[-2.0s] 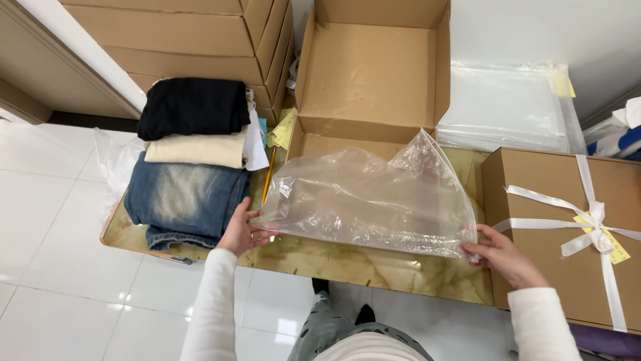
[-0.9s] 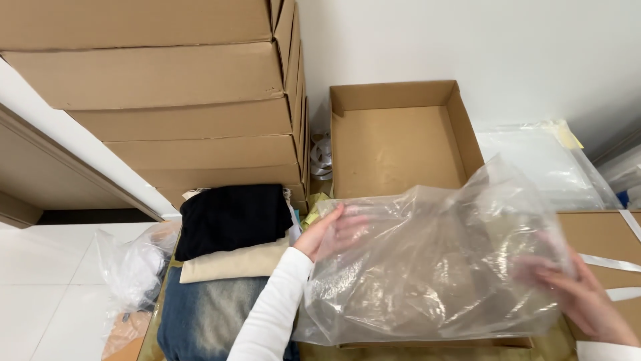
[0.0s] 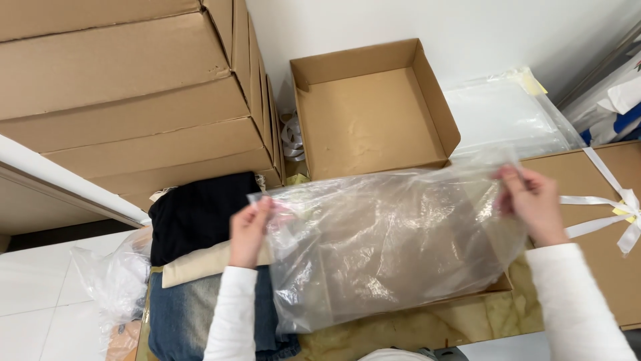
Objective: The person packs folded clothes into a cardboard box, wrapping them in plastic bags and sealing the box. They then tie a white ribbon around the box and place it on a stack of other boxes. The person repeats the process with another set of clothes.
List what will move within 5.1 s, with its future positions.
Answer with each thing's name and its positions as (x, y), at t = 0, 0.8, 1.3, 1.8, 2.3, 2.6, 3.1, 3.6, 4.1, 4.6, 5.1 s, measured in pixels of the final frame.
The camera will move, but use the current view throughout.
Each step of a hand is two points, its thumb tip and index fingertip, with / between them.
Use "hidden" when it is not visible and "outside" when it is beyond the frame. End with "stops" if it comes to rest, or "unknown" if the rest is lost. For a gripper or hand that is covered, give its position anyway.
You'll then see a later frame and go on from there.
clear plastic zip bag: (391, 241) (387, 253) (368, 268) (405, 259) (418, 273) (407, 270) (392, 254) (392, 253) (406, 264) (412, 251) (447, 261)
left hand: (266, 202)/(277, 209) (263, 187)/(278, 187) (261, 192)/(274, 192) (274, 200)/(286, 196) (313, 317)/(307, 326) (336, 334)/(322, 336) (309, 314)/(309, 317) (301, 290)/(298, 300) (379, 273)/(375, 257) outside/(542, 358) (530, 328)/(536, 324)
right hand: (505, 169)/(493, 178) (527, 160)/(505, 164) (488, 210)/(483, 198) (527, 183)/(524, 183) (342, 201)/(342, 195) (331, 211)/(335, 208) (362, 146)/(363, 147) (425, 183)/(423, 168) (523, 309)/(522, 312) (524, 305)/(516, 277) (541, 326)/(537, 313)

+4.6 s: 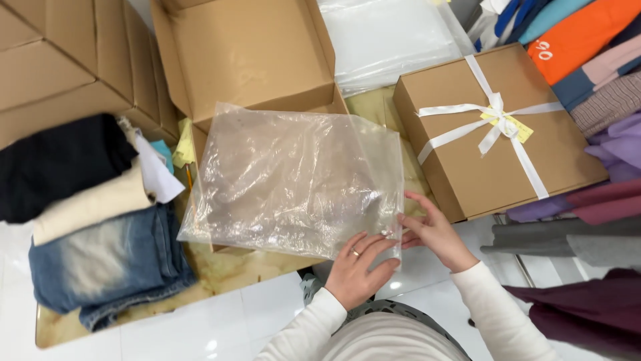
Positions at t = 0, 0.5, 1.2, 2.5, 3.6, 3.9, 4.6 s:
clear plastic zip bag: (298, 183) (297, 184) (255, 195) (261, 196) (267, 226) (270, 215) (287, 182)
left hand: (391, 272)/(398, 260) (375, 235)/(375, 230) (225, 243)/(221, 248) (158, 201)/(191, 198) (204, 256)/(197, 270) (208, 254)/(214, 259) (282, 188)/(265, 163)
right hand: (401, 219)/(402, 196) (388, 232)/(381, 221) (405, 161)/(405, 156) (344, 161)/(344, 174) (321, 193)/(337, 192) (324, 182)/(327, 185) (319, 166)/(327, 138)

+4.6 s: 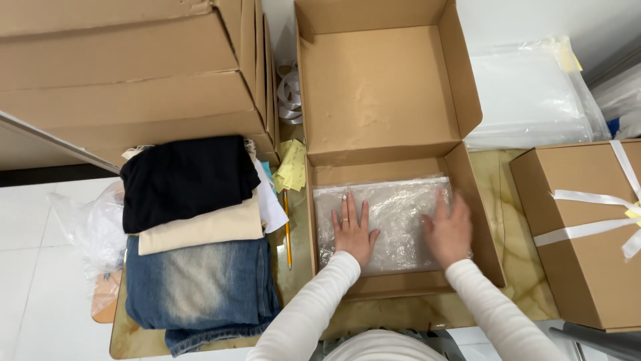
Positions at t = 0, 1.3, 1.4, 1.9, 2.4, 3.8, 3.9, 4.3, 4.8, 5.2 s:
clear plastic zip bag: (386, 226) (407, 205) (428, 194) (597, 108) (546, 79) (531, 101) stops
plain cardboard box with hinged lid: (389, 148) (389, 148) (389, 148) (389, 148) (389, 148) (368, 151) (369, 152) (380, 151) (400, 172) (403, 172)
left hand: (377, 229)/(363, 199) (368, 216)/(350, 194) (365, 199)/(342, 180) (466, 115)/(468, 109) (465, 79)/(458, 70) (313, 108)/(299, 98) (310, 107)/(296, 100) (312, 106)/(299, 106) (294, 183)/(304, 173) (272, 192)/(281, 183)
right hand: (423, 215)/(441, 189) (449, 189)/(447, 186) (471, 182)/(465, 170) outside (603, 62)/(612, 55) (477, 202)/(485, 184) (474, 218)/(482, 198) (480, 230)/(481, 213) (490, 228)/(485, 214) (585, 166)/(543, 155)

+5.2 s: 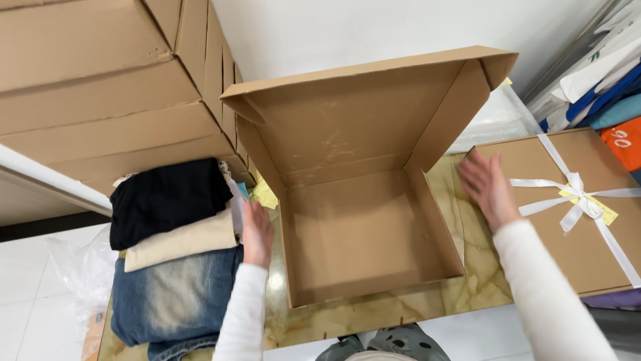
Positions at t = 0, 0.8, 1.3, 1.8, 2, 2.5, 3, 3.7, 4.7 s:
plain cardboard box with hinged lid: (361, 180) (376, 237) (372, 247) (372, 238) (385, 217) (369, 153) (357, 132) (367, 152) (366, 189)
left hand: (243, 206)/(256, 201) (273, 280)/(288, 268) (290, 301)/(279, 299) (271, 288)/(277, 282) (248, 262)/(264, 240) (272, 178)/(263, 161) (263, 143)/(243, 124) (264, 172)/(245, 149) (280, 272)/(275, 255)
right hand: (499, 155)/(472, 153) (504, 220)/(487, 223) (466, 265)/(473, 273) (488, 249)/(470, 262) (526, 231)/(506, 223) (476, 132)/(475, 120) (456, 97)/(461, 78) (468, 128)/(472, 102) (475, 235)/(461, 230)

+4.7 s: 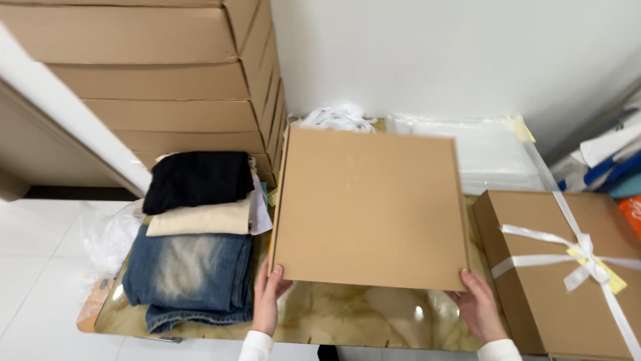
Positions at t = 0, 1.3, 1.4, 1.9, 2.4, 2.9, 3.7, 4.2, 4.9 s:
plain cardboard box with hinged lid: (371, 209) outside outside outside hidden hidden hidden hidden hidden
cardboard box with yellow note: (566, 271) (566, 271) (566, 271) (566, 271) (566, 271) (566, 271) (566, 271) (585, 277) (578, 280)
left hand: (276, 267)/(274, 253) outside outside outside (197, 167)/(197, 148) (324, 276)/(330, 260) (462, 246)/(467, 239) (498, 225)/(478, 209) (485, 238)/(464, 220)
right hand: (469, 272)/(457, 267) outside outside outside (329, 179)/(328, 171) (472, 343)/(466, 320) outside/(637, 331) outside outside/(637, 347)

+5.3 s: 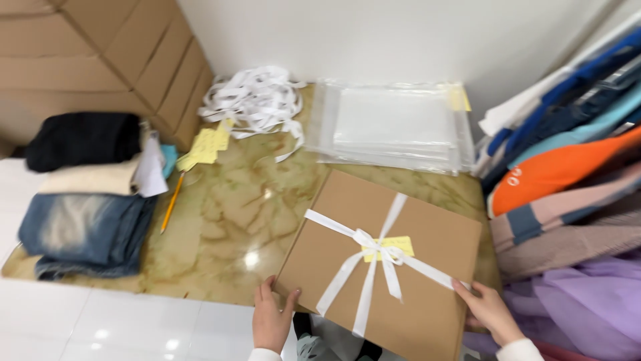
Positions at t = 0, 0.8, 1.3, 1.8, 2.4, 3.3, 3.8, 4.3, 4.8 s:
cardboard box with yellow note: (379, 263) (279, 212) (276, 220) stops
white ribbon: (375, 248) (375, 248) (281, 199) (252, 198) (224, 194) (260, 199) (283, 154) (288, 155) (217, 141)
left hand: (299, 291)/(274, 277) (206, 262)/(182, 250) (252, 219)/(240, 211) (164, 265)/(165, 272) (179, 203)/(146, 185) (243, 200)/(241, 188) (204, 139)/(193, 144) (238, 178)/(247, 174) (205, 160)/(220, 155)
right hand: (457, 284)/(457, 287) (343, 209)/(354, 201) (283, 223)/(290, 202) (284, 220)/(293, 199) (280, 215)/(291, 214) (293, 208)/(292, 194) (290, 166)/(286, 164) (272, 143)/(269, 145) (174, 125)/(169, 124)

